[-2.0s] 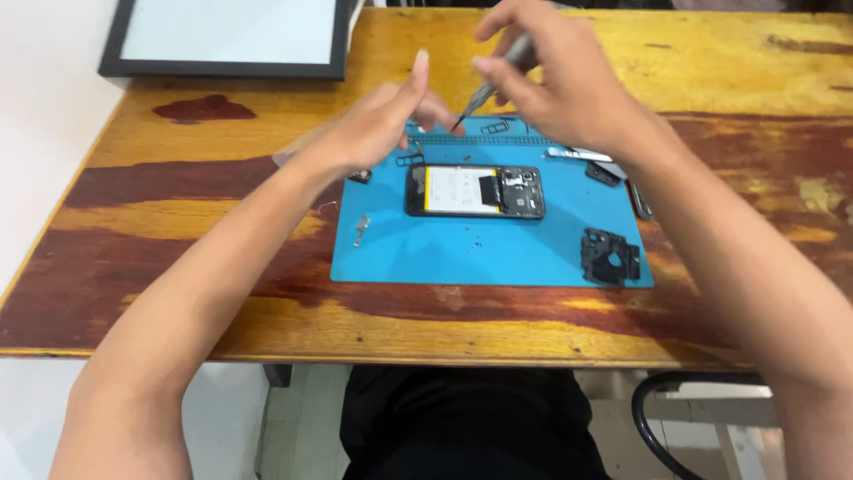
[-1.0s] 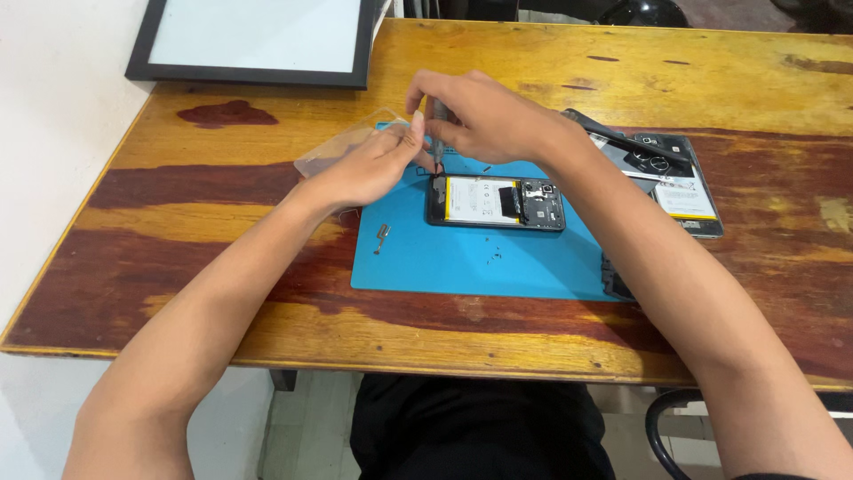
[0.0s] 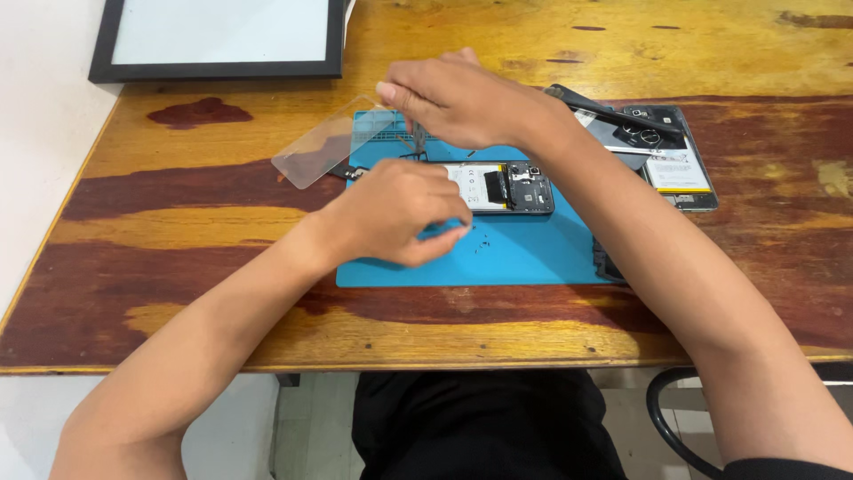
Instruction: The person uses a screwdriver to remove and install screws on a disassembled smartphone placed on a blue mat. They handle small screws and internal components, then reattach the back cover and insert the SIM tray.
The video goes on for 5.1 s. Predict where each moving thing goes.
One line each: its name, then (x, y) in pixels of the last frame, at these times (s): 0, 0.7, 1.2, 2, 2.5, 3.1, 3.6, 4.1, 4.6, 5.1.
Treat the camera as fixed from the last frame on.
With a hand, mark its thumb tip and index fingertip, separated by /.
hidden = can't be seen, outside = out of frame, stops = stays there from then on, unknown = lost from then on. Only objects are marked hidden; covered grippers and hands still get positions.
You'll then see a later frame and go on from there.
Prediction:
gray precision screwdriver: (418, 133) (420, 133) (434, 101) (439, 52) (433, 61) (435, 58) (438, 57) (407, 138) (420, 109) (453, 65)
tiny black screw: hidden hidden hidden (412, 115) (409, 122) (411, 120) (416, 122) (415, 130) (413, 139) (411, 149)
left hand: (461, 231)/(460, 226) (479, 228)/(475, 222) (472, 199)/(468, 193) (399, 109)/(403, 135) (406, 112)/(409, 136) (406, 114)/(411, 138) (410, 114)/(419, 140) (406, 207)/(406, 202) (416, 189)/(410, 178) (412, 157)/(408, 151)
right hand: (387, 92)/(404, 107) (399, 113)/(398, 88) (407, 89)/(404, 67) (422, 38)/(413, 5) (414, 54)/(406, 21) (414, 46)/(406, 15) (423, 48)/(415, 15) (387, 138)/(370, 111) (397, 107)/(389, 74) (441, 34)/(446, 43)

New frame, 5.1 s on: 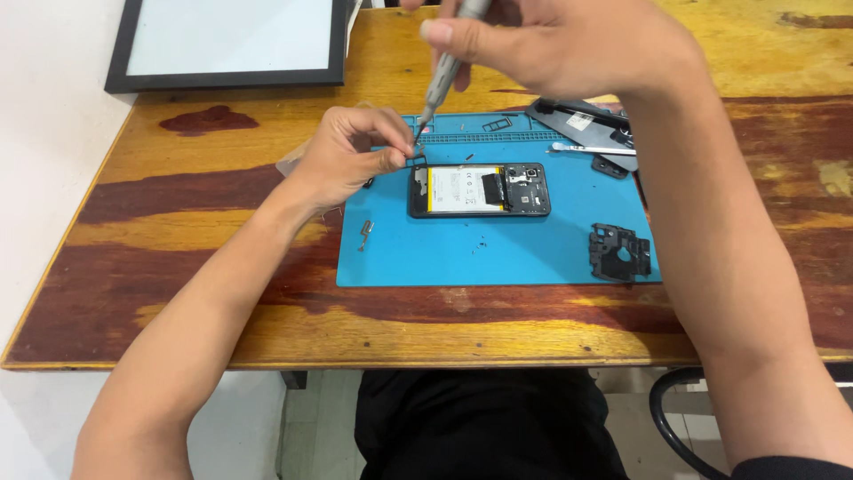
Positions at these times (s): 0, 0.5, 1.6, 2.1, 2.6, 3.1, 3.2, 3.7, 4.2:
gray precision screwdriver: (448, 67) (434, 57) hidden (433, 66) (436, 67) (433, 67) (433, 67) (430, 69) hidden
tiny black screw: (411, 151) (394, 136) (393, 127) (397, 135) (403, 140) (400, 135) stops
left hand: (411, 158)/(408, 153) (380, 125)/(382, 140) (386, 132)/(385, 147) (386, 138)/(384, 152) (392, 138)/(392, 152) (391, 130)/(392, 154) (392, 131)/(388, 154) stops
right hand: (434, 37)/(441, 46) (410, 41)/(417, 28) unknown

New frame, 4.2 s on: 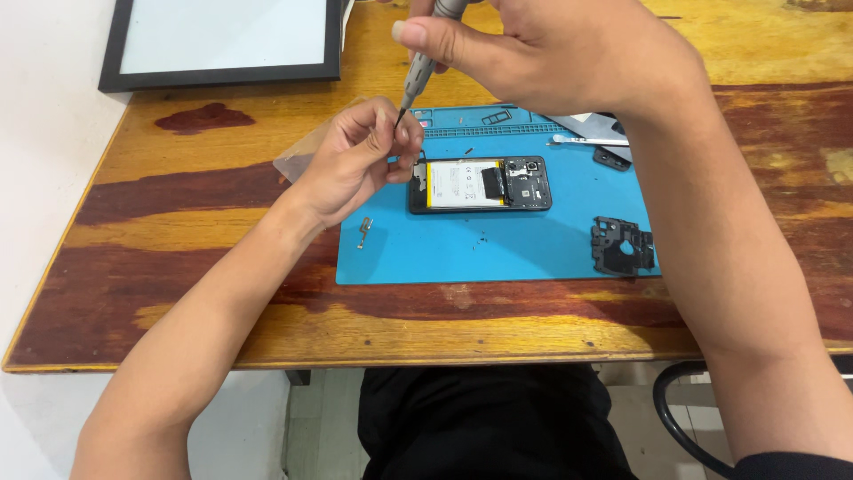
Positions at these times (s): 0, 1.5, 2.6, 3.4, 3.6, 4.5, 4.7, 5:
gray precision screwdriver: hidden (432, 61) (397, 144) (396, 147) (398, 146) (406, 160) stops
left hand: (387, 125)/(381, 147) (395, 133)/(390, 151) (381, 137)/(389, 175) (381, 139)/(399, 170) (379, 139)/(399, 169) (366, 93)/(397, 150) (369, 96)/(395, 153) (375, 105)/(396, 151)

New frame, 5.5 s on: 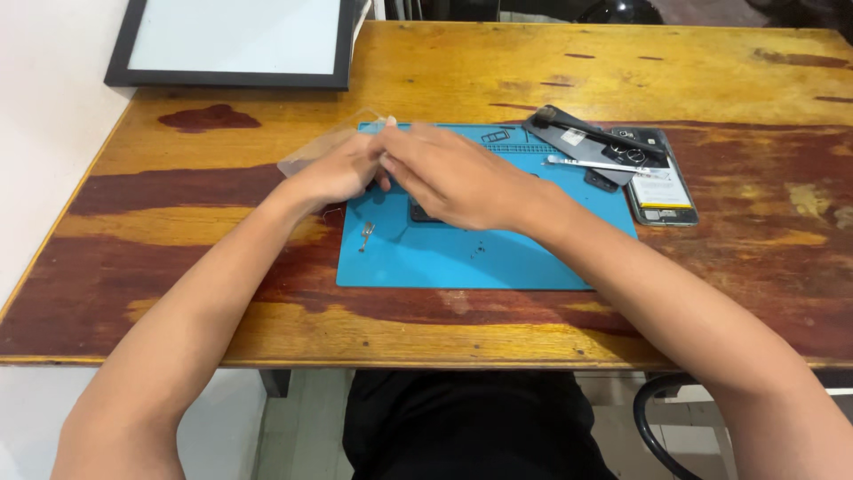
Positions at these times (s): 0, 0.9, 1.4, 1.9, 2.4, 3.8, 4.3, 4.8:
gray precision screwdriver: hidden hidden (416, 178) (416, 170) (414, 175) (412, 161) (410, 152) (407, 153)
left hand: (393, 120)/(402, 164) (415, 168)/(418, 165) (414, 189)/(405, 175) (417, 183)/(415, 158) (413, 191)/(414, 162) (416, 184)/(420, 171) (411, 192)/(415, 169) (426, 182)/(421, 159)
right hand: (383, 161)/(377, 153) (404, 155)/(397, 142) (404, 156)/(397, 149) (402, 144)/(385, 128) (395, 160)/(392, 147) (404, 137)/(389, 123) (406, 133)/(389, 115) (407, 133)/(383, 110)

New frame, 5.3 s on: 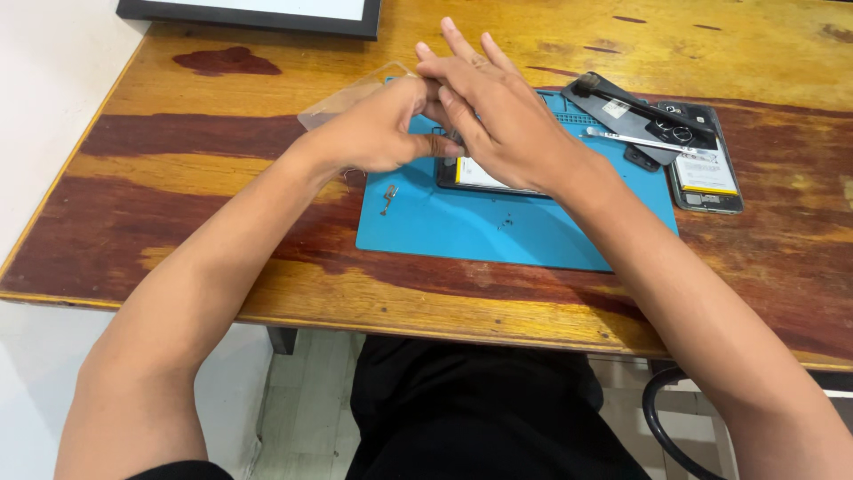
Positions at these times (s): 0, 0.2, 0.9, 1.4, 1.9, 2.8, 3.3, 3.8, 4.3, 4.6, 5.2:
gray precision screwdriver: (445, 123) (446, 123) (532, 81) (557, 138) (574, 122) (570, 108) (569, 106) (547, 123) (538, 137) stops
left hand: (457, 152)/(467, 121) (455, 152)/(466, 130) (439, 188)/(452, 150) (455, 200)/(477, 153) (496, 238)/(497, 221) (471, 136)/(462, 144) (471, 127)/(462, 150) (462, 112)/(461, 131) (458, 109)/(453, 130) (463, 109)/(459, 134) (470, 119)/(466, 142)
right hand: (451, 95)/(422, 68) (450, 97)/(420, 72) (521, 50)/(497, 26) (537, 151)/(528, 116) (557, 121)/(561, 110) (560, 110)/(568, 92) (564, 105)/(576, 88) (537, 134)/(545, 111) (539, 149)/(549, 124) (532, 154)/(542, 125) (536, 156)/(544, 127)

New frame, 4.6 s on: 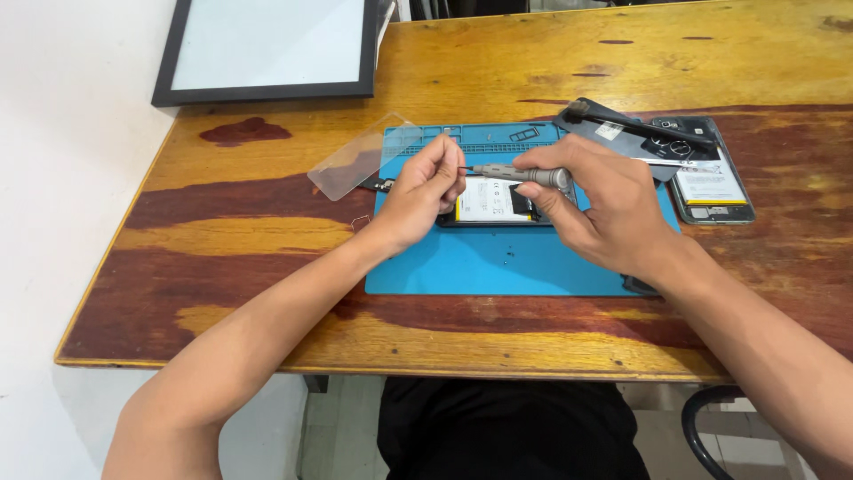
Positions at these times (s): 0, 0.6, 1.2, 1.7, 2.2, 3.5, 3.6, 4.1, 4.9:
gray precision screwdriver: (520, 175) (524, 174) (546, 151) (556, 143) (571, 143) (546, 158) (546, 158) (544, 159) (578, 122)
tiny black screw: (462, 167) (467, 171) (483, 176) hidden hidden (469, 177) (469, 178) (472, 177) (540, 168)
left hand: (457, 150)/(457, 173) (465, 158)/(465, 179) (481, 174)/(476, 190) (482, 181)/(477, 193) (482, 196)/(481, 195) (463, 166)/(469, 185) (464, 166)/(470, 186) (467, 172)/(470, 189) (505, 225)/(506, 169)
right hand: (521, 189)/(526, 161) (525, 190)/(529, 163) (552, 151)/(546, 138) (568, 143)/(564, 127) (581, 139)/(575, 125) (550, 159)/(551, 142) (551, 159)/(552, 142) (545, 163)/(544, 143) (575, 115)/(617, 82)

